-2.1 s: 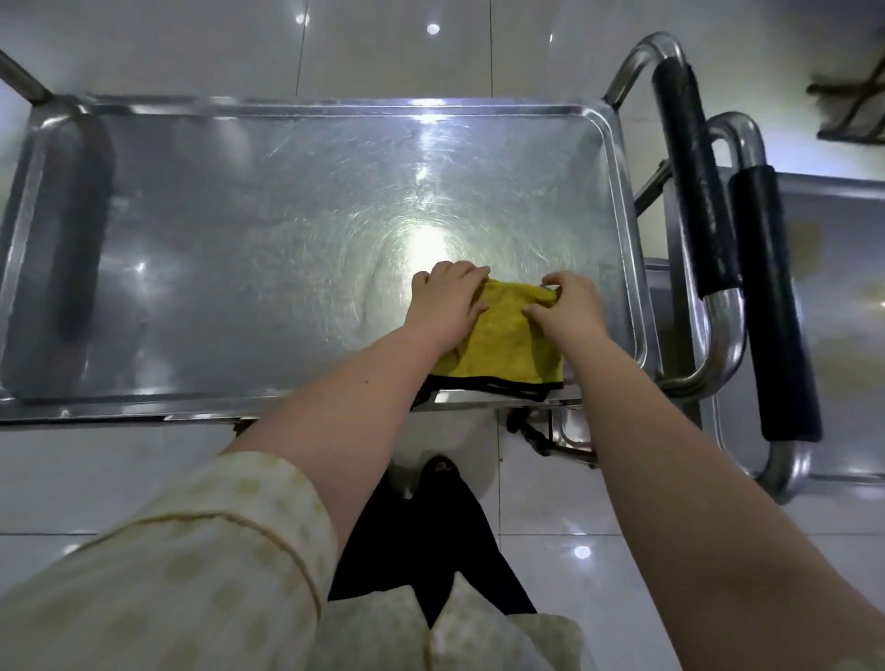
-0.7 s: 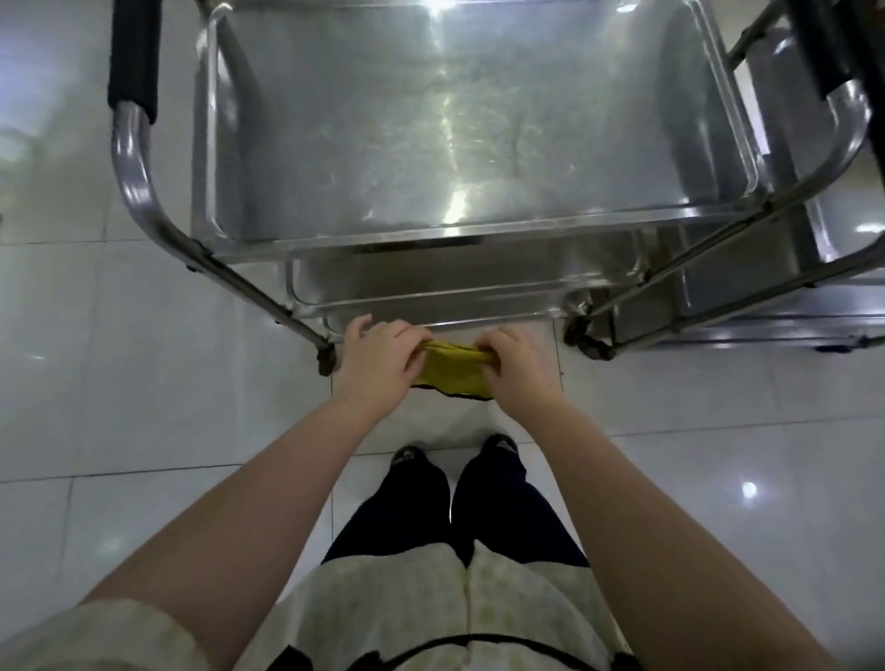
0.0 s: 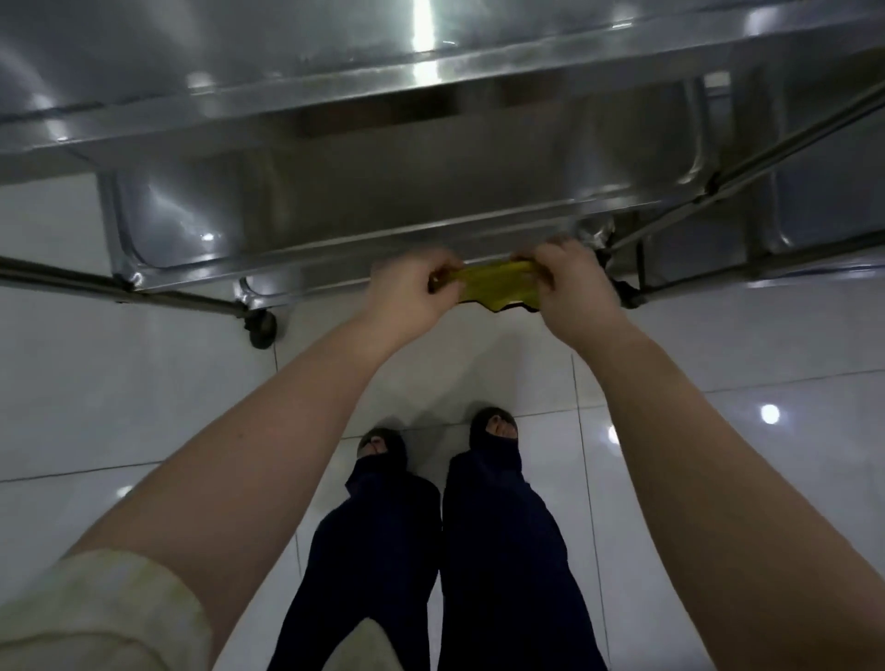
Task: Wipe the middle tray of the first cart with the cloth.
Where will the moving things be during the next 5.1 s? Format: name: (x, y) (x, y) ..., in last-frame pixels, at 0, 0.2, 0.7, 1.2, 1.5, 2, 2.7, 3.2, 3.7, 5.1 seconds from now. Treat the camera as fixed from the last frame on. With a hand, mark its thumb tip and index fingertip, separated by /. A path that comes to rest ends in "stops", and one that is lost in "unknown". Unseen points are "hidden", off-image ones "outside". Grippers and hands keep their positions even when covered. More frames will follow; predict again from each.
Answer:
yellow cloth with black trim: (495, 284) (497, 226) (482, 208) (490, 104) (497, 181) (512, 160) (587, 158) (631, 151) (521, 145) (603, 77)
left hand: (457, 282)/(461, 266) (469, 185)/(472, 175) (421, 124)/(418, 80) (416, 109)/(406, 62) (416, 112)/(413, 74) (427, 119)/(427, 81) (423, 135)/(423, 99) (457, 112)/(453, 71) (438, 99)/(438, 59) (440, 93)/(435, 53)
right hand: (537, 276)/(515, 252) (545, 182)/(532, 153) (459, 192)/(465, 149) (461, 86)/(468, 49) (465, 182)/(464, 139) (483, 150)/(493, 108) (562, 144)/(578, 108) (597, 134)/(619, 100) (487, 137)/(495, 94) (573, 55)/(596, 21)

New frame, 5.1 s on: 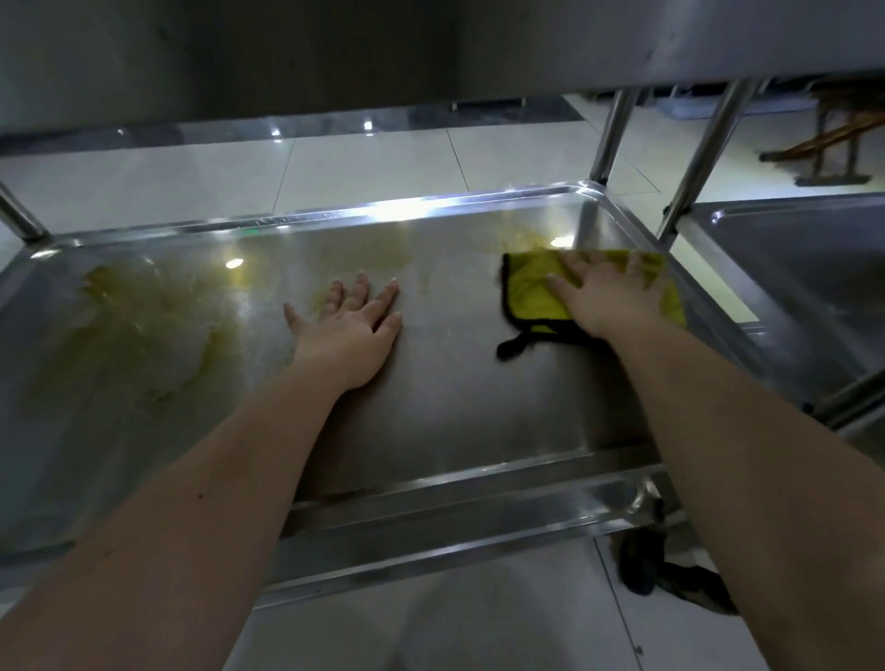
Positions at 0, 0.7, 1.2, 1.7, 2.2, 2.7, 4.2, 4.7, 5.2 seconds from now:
yellow cloth with black trim: (589, 292) (449, 300) (580, 263) (432, 271) (529, 268) (604, 262) (351, 293) (350, 299) (338, 357)
left hand: (395, 311)/(392, 277) (349, 290)/(353, 259) (353, 289)/(358, 257) (352, 287)/(346, 255) (363, 287)/(353, 255) (360, 286)/(354, 255) (411, 282)/(399, 250) (408, 285)/(396, 252) (403, 344)/(393, 301)
right hand: (549, 271)/(566, 248) (395, 299)/(398, 267) (531, 250)/(544, 228) (384, 271)/(392, 240) (474, 257)/(493, 231) (551, 251)/(574, 230) (453, 288)/(461, 257) (445, 297)/(450, 262) (446, 293)/(455, 261)

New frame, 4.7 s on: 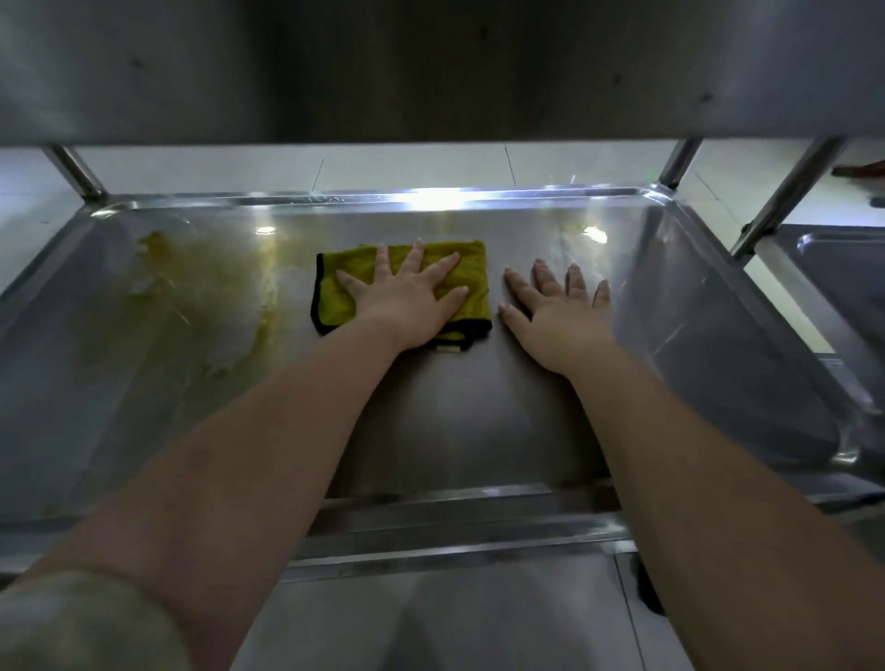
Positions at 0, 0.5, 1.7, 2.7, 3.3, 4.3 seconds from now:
yellow cloth with black trim: (402, 293) (390, 356) (339, 346) (306, 296) (253, 392) (205, 400)
left hand: (466, 285)/(455, 248) (460, 351)/(450, 302) (409, 341)/(399, 295) (365, 289)/(362, 256) (319, 374)/(321, 324) (272, 393)/(287, 334)
right hand: (503, 302)/(510, 264) (504, 297)/(515, 263) (498, 365)/(507, 323) (430, 322)/(435, 285) (375, 306)/(384, 273) (357, 315)/(368, 278)

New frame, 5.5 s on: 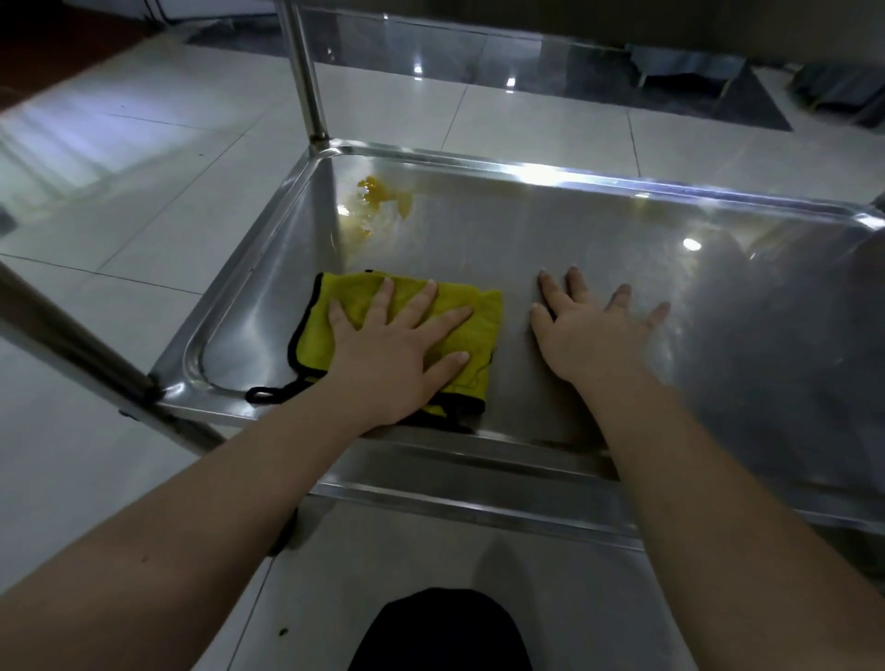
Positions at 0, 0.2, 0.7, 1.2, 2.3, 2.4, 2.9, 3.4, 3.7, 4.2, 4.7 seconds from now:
yellow cloth with black trim: (396, 343) (395, 347) (395, 217) (321, 350) (254, 394) (273, 363) (339, 234) (473, 232) (486, 235) (405, 247) (359, 271)
left hand: (465, 351)/(466, 298) (466, 352)/(466, 298) (451, 219)/(447, 188) (394, 387)/(395, 305) (329, 432)/(334, 342) (345, 393)/(348, 312) (415, 247)/(398, 204) (549, 249)/(526, 205) (549, 256)/(538, 212) (480, 257)/(454, 216) (426, 285)/(407, 234)
right hand: (538, 299)/(551, 265) (502, 295)/(504, 261) (493, 296)/(504, 258) (490, 309)/(500, 270) (491, 321)/(502, 284) (491, 320)/(502, 282) (492, 325)/(506, 279) (561, 328)/(581, 278) (567, 327)/(586, 276) (555, 329)/(581, 277) (555, 334)/(584, 280)

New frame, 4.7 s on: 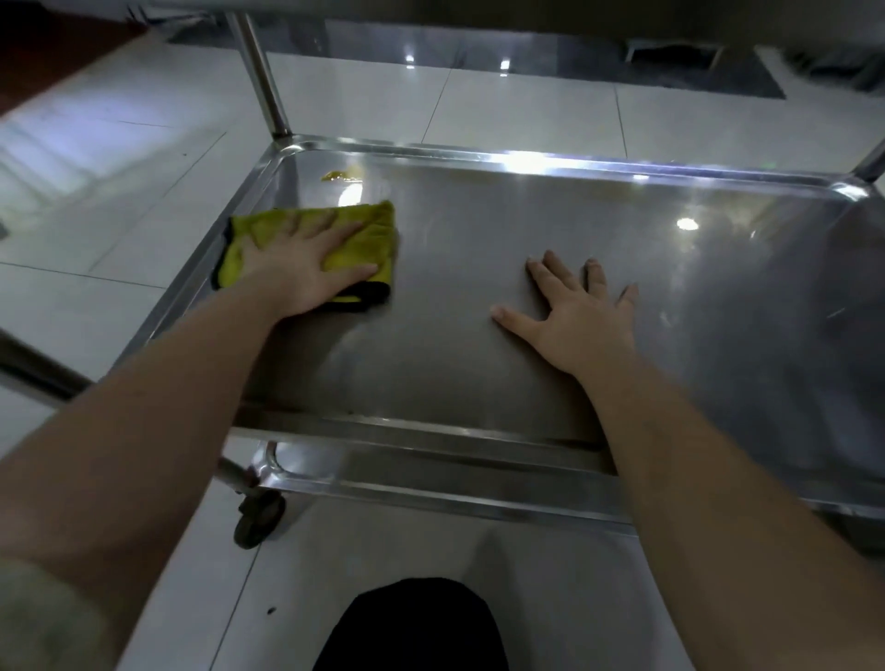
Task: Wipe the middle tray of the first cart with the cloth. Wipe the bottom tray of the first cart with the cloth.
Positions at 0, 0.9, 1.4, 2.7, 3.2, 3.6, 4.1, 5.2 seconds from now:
yellow cloth with black trim: (307, 256) (489, 322) (234, 333) (604, 380) outside outside (698, 496) (690, 487)
left hand: (371, 267)/(357, 218) (585, 352)/(558, 284) (319, 346)/(297, 284) (569, 309)/(562, 294) outside (828, 651)/(815, 628) (660, 456)/(659, 431) (604, 515)/(600, 471)
right hand: (497, 308)/(533, 255) (600, 366)/(616, 313) (606, 364)/(620, 314) (703, 334)/(724, 316) outside outside (751, 478)/(771, 457) (655, 471)/(668, 441)

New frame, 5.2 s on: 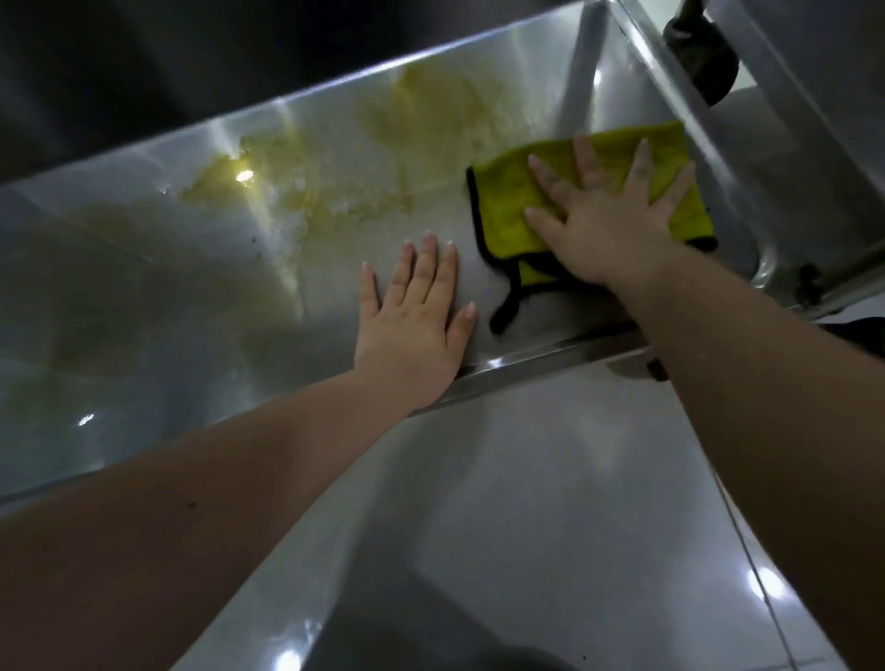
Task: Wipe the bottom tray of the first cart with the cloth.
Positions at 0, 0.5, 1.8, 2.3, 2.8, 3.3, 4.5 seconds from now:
yellow cloth with black trim: (586, 205) (560, 205) (557, 149) (568, 135) (445, 240) (448, 297) (375, 330)
left hand: (465, 300)/(445, 240) (341, 245)/(329, 201) (329, 248)/(314, 203) (311, 242)/(289, 202) (311, 249)/(298, 206) (316, 248)/(302, 207) (439, 324)/(405, 261)
right hand: (527, 203)/(538, 152) (500, 217)/(512, 166) (496, 155)/(505, 114) (509, 147)/(524, 101) (398, 254)/(393, 206) (388, 324)/(387, 268) (464, 265)/(454, 230)

